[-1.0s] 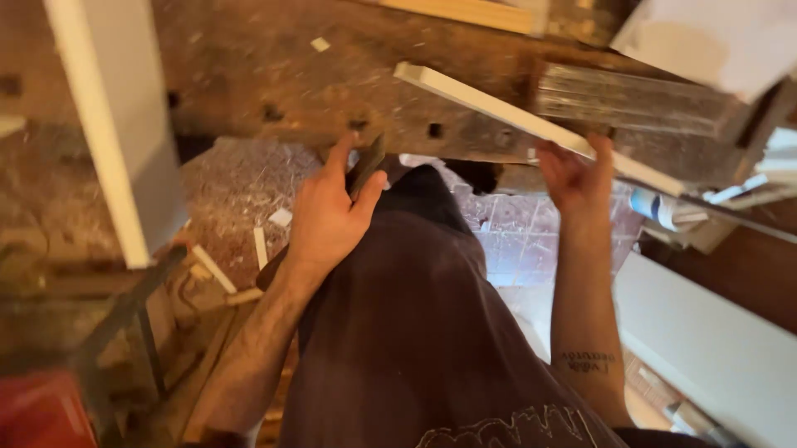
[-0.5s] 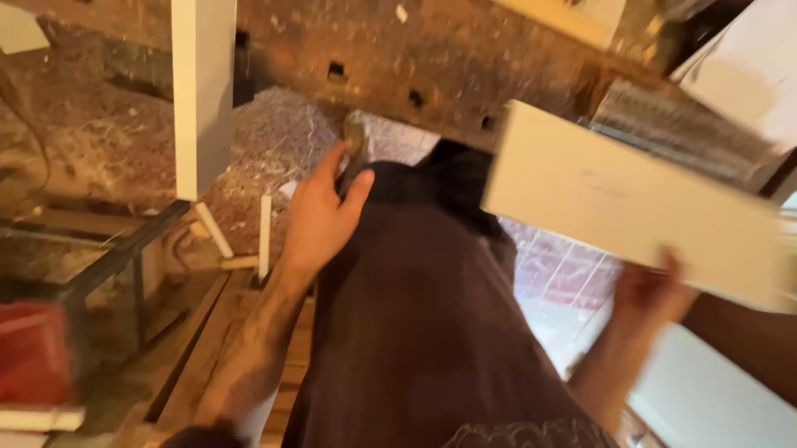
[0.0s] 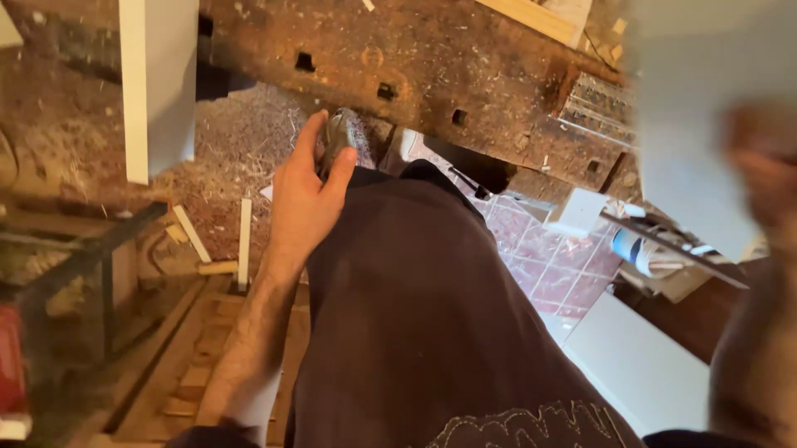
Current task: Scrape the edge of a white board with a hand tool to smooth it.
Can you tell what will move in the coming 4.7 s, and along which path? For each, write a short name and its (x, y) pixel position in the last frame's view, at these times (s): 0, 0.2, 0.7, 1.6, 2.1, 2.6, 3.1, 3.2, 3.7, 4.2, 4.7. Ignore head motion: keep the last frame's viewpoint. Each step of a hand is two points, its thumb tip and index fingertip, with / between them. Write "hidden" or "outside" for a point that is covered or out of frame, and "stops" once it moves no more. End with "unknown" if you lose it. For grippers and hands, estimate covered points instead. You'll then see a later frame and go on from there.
white board: (710, 124) (544, 99) (504, 116) (494, 111) (496, 100) (504, 105) (501, 50) (497, 38) outside (532, 44) (548, 84)
chisel with brown wooden handle: (319, 168) (327, 188) (324, 175) (319, 140) (339, 122) (336, 111) (278, 22) (272, 5) outside outside outside
left hand: (349, 152)/(323, 115) (353, 171)/(322, 133) (347, 133)/(345, 94) (351, 88)/(351, 53) (363, 72)/(354, 45) (368, 45)/(366, 27) outside outside outside outside outside
right hand: (740, 160)/(745, 132) (544, 112)/(573, 105) (487, 125)/(515, 108) (404, 88)/(409, 68) (403, 85)/(405, 60) (404, 86)/(409, 62) (381, 14)/(383, 16) (384, 1)/(388, 5) outside (500, 107)/(529, 79) (526, 114)/(546, 89)

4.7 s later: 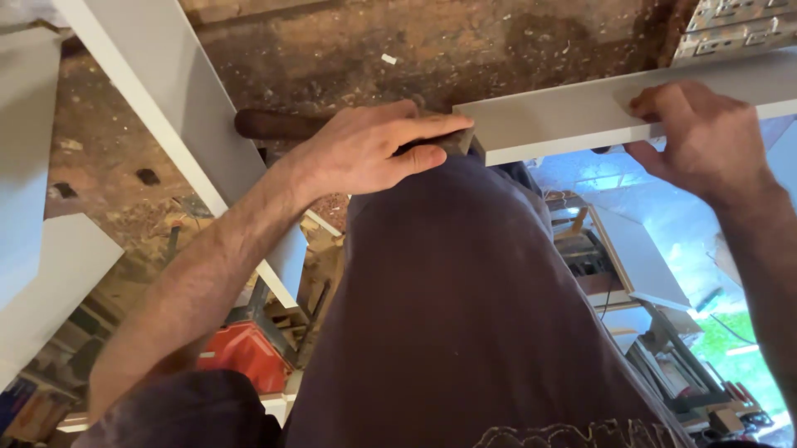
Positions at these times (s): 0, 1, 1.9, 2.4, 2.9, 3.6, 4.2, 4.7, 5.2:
white board: (648, 109) (662, 98) (677, 95) (774, 86) outside (762, 85) (763, 81) (788, 80) (657, 87)
chisel with brown wooden handle: (355, 131) (362, 150) (521, 157) (639, 166) (714, 154) outside outside outside outside
left hand: (441, 153)/(469, 119) (524, 147)/(501, 116) (668, 129)/(608, 141) (749, 144)/(671, 142) outside/(733, 123) outside outside outside outside
right hand: (623, 143)/(647, 103) (646, 117)/(650, 104) (779, 107)/outside outside outside outside outside outside outside

